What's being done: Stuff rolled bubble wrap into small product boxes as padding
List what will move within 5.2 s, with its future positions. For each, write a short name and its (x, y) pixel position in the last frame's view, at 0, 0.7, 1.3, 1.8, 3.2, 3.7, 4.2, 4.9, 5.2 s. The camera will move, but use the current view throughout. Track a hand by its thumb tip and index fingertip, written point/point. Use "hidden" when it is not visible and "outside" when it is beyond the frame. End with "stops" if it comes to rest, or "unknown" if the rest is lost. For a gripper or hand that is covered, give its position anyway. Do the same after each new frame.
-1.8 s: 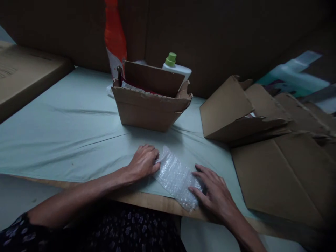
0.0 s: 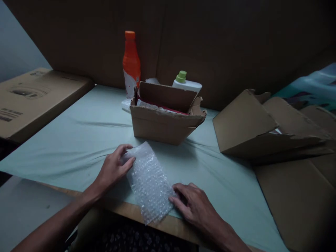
clear bubble wrap sheet: (149, 183) (163, 187) (151, 181) (149, 181) (156, 176) (157, 175) (157, 174) (157, 187) (150, 184)
left hand: (134, 157)/(132, 147) (141, 163)/(136, 145) (127, 208)/(130, 209) (146, 179)/(144, 157) (129, 177)/(127, 183) (136, 164)/(132, 158) (147, 193)/(151, 170) (130, 176)/(136, 169) (146, 155)/(150, 144)
right hand: (173, 194)/(173, 193) (165, 167)/(162, 173) (148, 148)/(140, 148) (149, 169)/(146, 153) (177, 188)/(179, 194) (178, 180)/(183, 185) (166, 194)/(165, 171) (182, 192)/(177, 182) (167, 208)/(164, 178)

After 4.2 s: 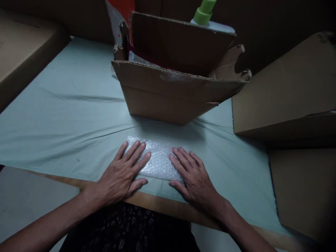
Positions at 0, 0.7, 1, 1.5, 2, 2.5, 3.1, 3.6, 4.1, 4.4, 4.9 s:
clear bubble wrap sheet: (159, 160) (158, 180) (150, 172) (149, 167) (147, 164) (146, 156) (144, 163) (146, 153) (155, 176) (193, 179) (196, 57)
small cardboard box with red and white pouch: (173, 76) (173, 76) (173, 76) (173, 76) (173, 76) (173, 76) (173, 76) (173, 76) (173, 76) (173, 76) (178, 86)
left hand: (147, 178)/(151, 155) (124, 168)/(131, 158) (145, 139)/(151, 125) (149, 136)/(154, 126) (147, 209)/(149, 173) (139, 170)/(143, 154) (136, 178)/(143, 163) (131, 173)/(122, 148) (152, 181)/(152, 159) (156, 105)/(162, 53) (150, 104)/(163, 101)
right hand: (168, 181)/(168, 157) (189, 186)/(183, 174) (169, 198)/(167, 166) (175, 192)/(164, 185) (166, 184)/(159, 182) (163, 186)/(156, 178) (160, 176)/(153, 167) (160, 164)/(153, 156) (170, 182)/(159, 166) (222, 180)/(206, 168) (220, 48)/(208, 55)

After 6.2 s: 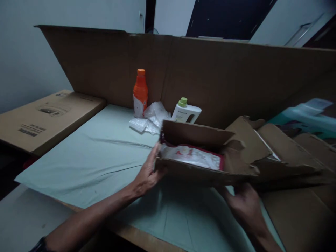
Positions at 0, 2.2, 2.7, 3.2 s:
small cardboard box with red and white pouch: (198, 157) (73, 88) (89, 92) (89, 92)
small cardboard box with white carton: (249, 143) (249, 143) (249, 143) (241, 151)
left hand: (167, 165)/(160, 142) (80, 102)/(75, 98) (112, 148)/(115, 141) (137, 177)/(142, 166)
right hand: (215, 178)/(216, 171) (94, 118)/(95, 109) (166, 142)/(163, 135) (240, 145)/(243, 148)

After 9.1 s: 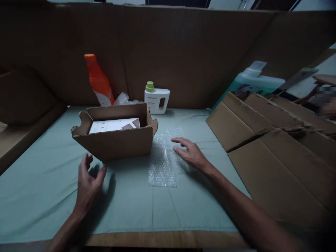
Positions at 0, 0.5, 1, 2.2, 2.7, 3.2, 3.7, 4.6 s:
clear bubble wrap sheet: (167, 157) (169, 155) (168, 190) (168, 192) (167, 172) (166, 179) (164, 177) (166, 178)
left hand: (106, 166)/(94, 153) (153, 178)/(156, 181) (159, 232)/(165, 235) (162, 230)/(169, 229) (161, 183)/(165, 168) (161, 207)/(171, 197) (162, 191)/(162, 179) (159, 193)/(153, 174)
right hand: (174, 148)/(168, 142) (190, 150)/(185, 149) (178, 186)/(172, 178) (170, 184)/(163, 175) (183, 204)/(176, 194) (179, 200)/(170, 196) (175, 201)/(170, 194) (173, 185)/(167, 175)

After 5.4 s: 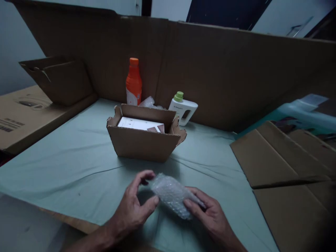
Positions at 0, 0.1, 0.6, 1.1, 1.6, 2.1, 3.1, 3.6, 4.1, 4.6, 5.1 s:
small cardboard box with white carton: (144, 135) (144, 135) (146, 135) (144, 135) (144, 134) (168, 136) (130, 142) outside (15, 95) (10, 97) hidden
clear bubble wrap sheet: (173, 195) (183, 183) (176, 127) (166, 129) (167, 128) (190, 128) (146, 126) (23, 75) hidden hidden hidden
left hand: (155, 193)/(154, 174) (144, 171)/(144, 150) (129, 136)/(138, 127) (129, 134)/(136, 126) (113, 143)/(105, 123) (144, 153)/(139, 132) (108, 173)/(105, 150) unknown
right hand: (185, 199)/(177, 195) (196, 187)/(187, 180) (179, 121)/(179, 124) (165, 129)/(169, 134) (192, 138)/(190, 138) (187, 152)/(187, 148) (150, 150)/(153, 143) (51, 102)/(52, 86) (56, 108)/(56, 93) (90, 150)/(83, 145) (184, 175)/(181, 167)

